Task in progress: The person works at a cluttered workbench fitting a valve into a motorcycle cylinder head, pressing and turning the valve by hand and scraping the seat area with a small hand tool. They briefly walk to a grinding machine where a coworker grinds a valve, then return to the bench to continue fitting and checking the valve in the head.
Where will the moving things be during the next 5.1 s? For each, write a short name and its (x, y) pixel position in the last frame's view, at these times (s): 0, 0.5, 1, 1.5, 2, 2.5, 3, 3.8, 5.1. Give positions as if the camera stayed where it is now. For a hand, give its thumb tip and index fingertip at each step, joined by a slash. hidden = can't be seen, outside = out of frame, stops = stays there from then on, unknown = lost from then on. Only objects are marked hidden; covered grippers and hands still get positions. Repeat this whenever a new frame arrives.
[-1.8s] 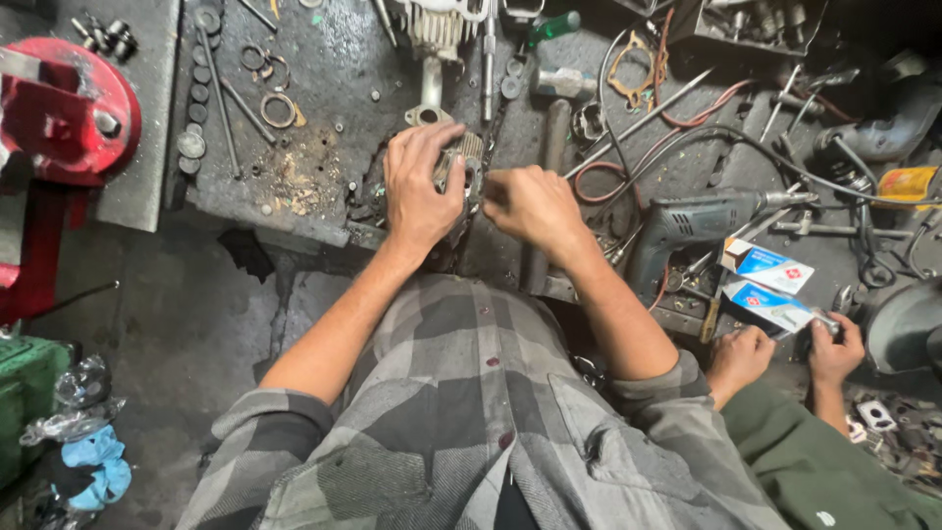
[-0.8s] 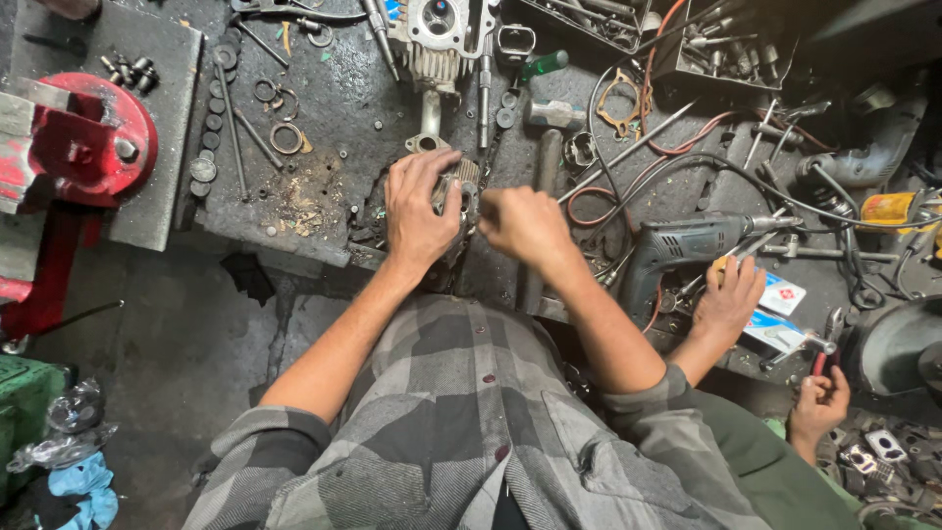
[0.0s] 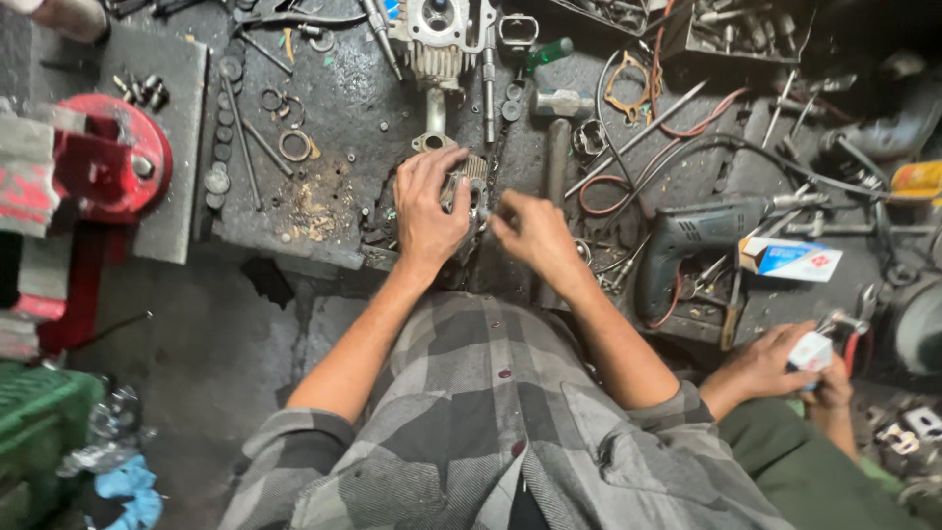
right hand: (491, 219)/(502, 212) (475, 230)/(487, 238) (480, 216)/(488, 228) (471, 225)/(483, 229) (497, 212)/(505, 199) (493, 216)/(501, 206) (496, 213)/(503, 200) (495, 213)/(504, 199) (487, 214)/(500, 206)

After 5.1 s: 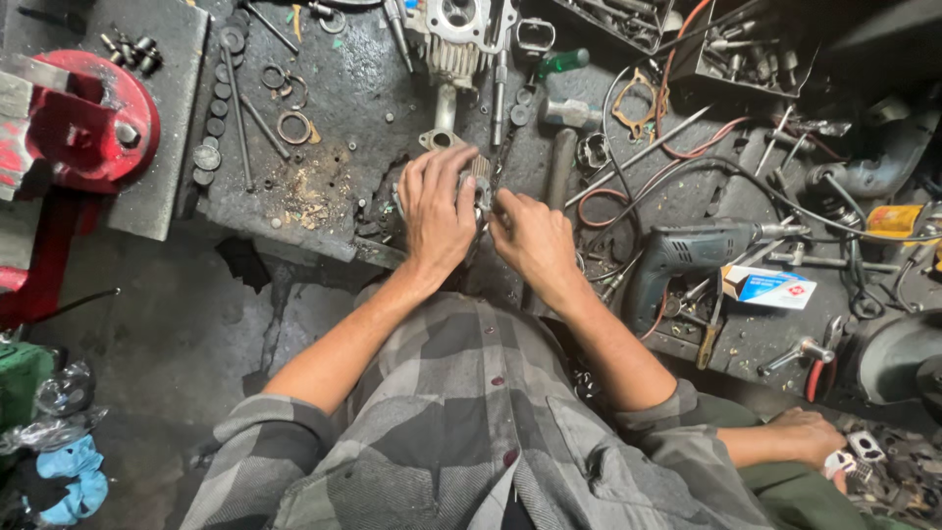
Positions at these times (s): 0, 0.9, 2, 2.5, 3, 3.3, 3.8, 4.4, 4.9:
small metal scraper tool: (495, 211) (493, 204) (509, 195) (489, 188) (494, 192) (497, 214) (489, 195) (482, 184) (481, 185)
left hand: (471, 182)/(470, 151) (463, 175)/(458, 148) (463, 174)/(454, 147) (464, 175)/(453, 145) (454, 169)/(440, 139) (466, 178)/(452, 147) (456, 169)/(456, 147) stops
right hand: (490, 218)/(503, 211) (487, 207)/(497, 217) (504, 200)/(519, 198) (494, 205)/(502, 201) (498, 192)/(505, 204) (500, 225)/(510, 210) (500, 214)/(494, 195) (505, 208)/(503, 197) (502, 216)/(499, 205)

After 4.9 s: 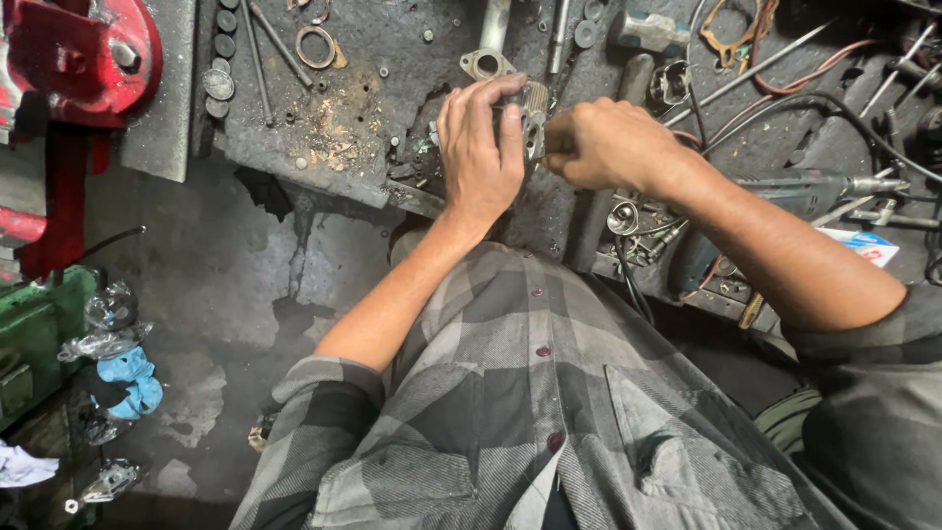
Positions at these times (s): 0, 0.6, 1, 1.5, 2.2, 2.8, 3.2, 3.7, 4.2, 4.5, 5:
small metal scraper tool: (535, 125) (534, 127) hidden hidden hidden hidden hidden (539, 138) (538, 150) (542, 147) (539, 136)
left hand: (512, 109)/(512, 83) (509, 103)/(512, 80) (506, 103)/(511, 79) (502, 101)/(513, 76) (505, 94)/(514, 69) (507, 94)/(512, 69) (506, 94)/(514, 70) (507, 93)/(516, 72) (510, 95)/(520, 83) (501, 85)/(510, 72) (500, 89)/(508, 78)
right hand: (557, 165)/(553, 150) (553, 168)/(559, 149) (551, 158)/(548, 146) (547, 158)/(542, 143) (556, 164)/(541, 146) (549, 157)/(536, 142) (553, 154)/(552, 137) (554, 145)/(561, 137) (553, 150)/(549, 148) (538, 151)/(557, 150) (557, 143)/(546, 136)

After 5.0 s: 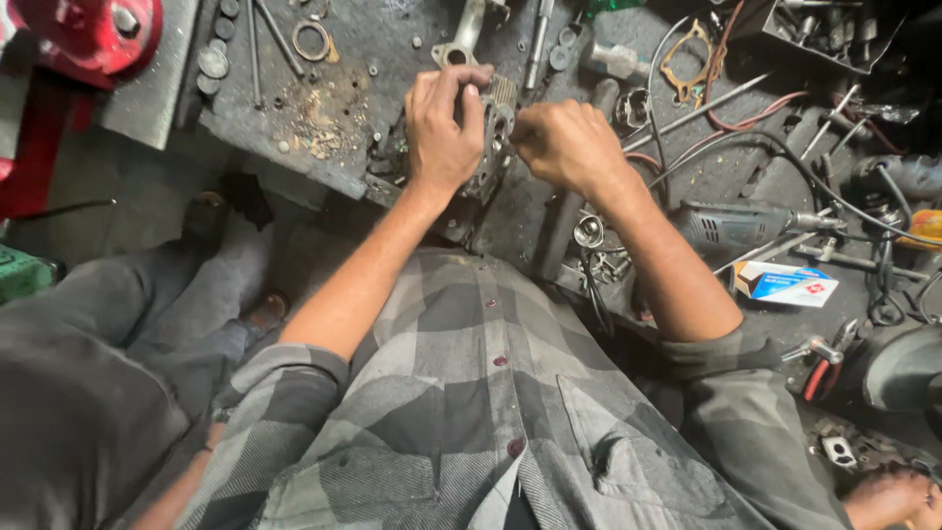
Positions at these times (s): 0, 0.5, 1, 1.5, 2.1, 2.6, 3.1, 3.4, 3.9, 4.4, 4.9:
small metal scraper tool: (512, 138) (503, 124) (513, 142) (513, 147) (577, 118) (583, 87) (582, 82) (588, 92) (605, 105) (524, 139) (509, 141)
left hand: (477, 82)/(484, 73) (477, 84)/(483, 76) (473, 83)/(480, 74) (471, 84)/(479, 73) (491, 101)/(480, 78) (491, 101)/(480, 79) (493, 102)/(481, 78) (492, 103)/(481, 82) (491, 103)/(481, 80) (485, 93)/(480, 76) (482, 87)/(478, 71)
right hand: (528, 146)/(519, 140) (521, 146)/(524, 138) (513, 147)/(521, 136) (504, 156)/(512, 146) (566, 138)/(574, 104) (571, 103)/(585, 65) (569, 102)/(585, 66) (577, 109)/(592, 74) (596, 121)/(608, 84) (512, 145)/(520, 130) (505, 140)/(500, 143)

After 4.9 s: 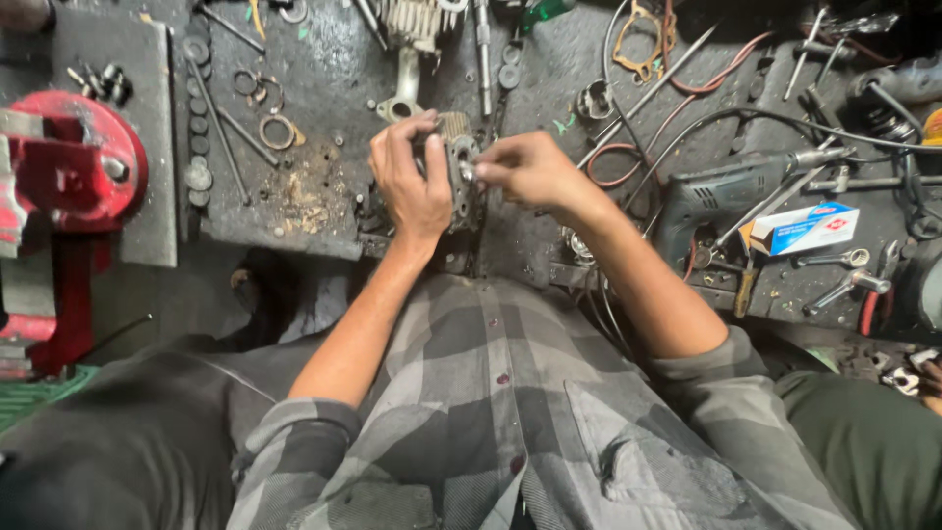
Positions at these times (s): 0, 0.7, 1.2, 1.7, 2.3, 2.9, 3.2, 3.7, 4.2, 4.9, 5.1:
finned aluminium cylinder head: (446, 165) (440, 171) (510, 202) (499, 205) (499, 215) stops
small metal scraper tool: (480, 171) (587, 205) (639, 198) (656, 247) (671, 235) (617, 182) (612, 184) (564, 194) (548, 192) (574, 177) (551, 193)
left hand: (437, 137)/(429, 123) (452, 176)/(378, 132) (479, 206)/(456, 162) (501, 255)/(422, 218) (525, 264)/(428, 174) (528, 264)/(445, 184) stops
right hand: (476, 172)/(473, 174) (583, 208)/(581, 188) (640, 195)/(640, 171) (672, 236)/(657, 198) (640, 220)/(628, 207) (588, 170)/(560, 197) (580, 175)/(562, 164) (533, 201)/(536, 189) (516, 199)/(524, 202) (539, 178)/(546, 183) (519, 198)/(529, 199)

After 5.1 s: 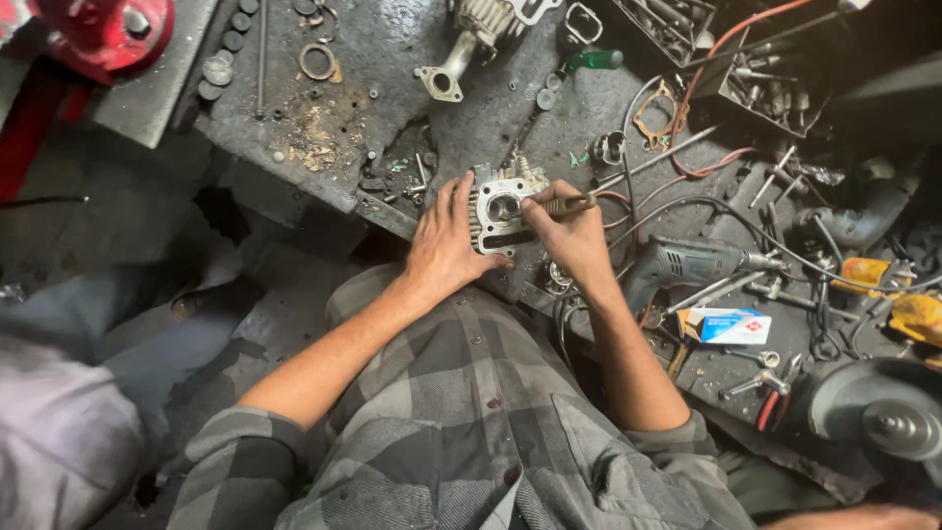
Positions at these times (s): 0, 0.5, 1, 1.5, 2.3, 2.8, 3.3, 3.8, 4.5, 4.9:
small metal scraper tool: (556, 208) (564, 217) (547, 214) (567, 214) (536, 213) (610, 225) (555, 211) (557, 203) (545, 194) (554, 189)
right hand: (527, 203)/(534, 208) (529, 207)/(539, 220) (522, 213)/(530, 205) (535, 207)/(543, 218) (517, 209)/(529, 210) (582, 206)/(584, 214) (530, 203)/(541, 209) (528, 198)/(539, 204) (519, 189)/(536, 192) (525, 191)/(543, 200)

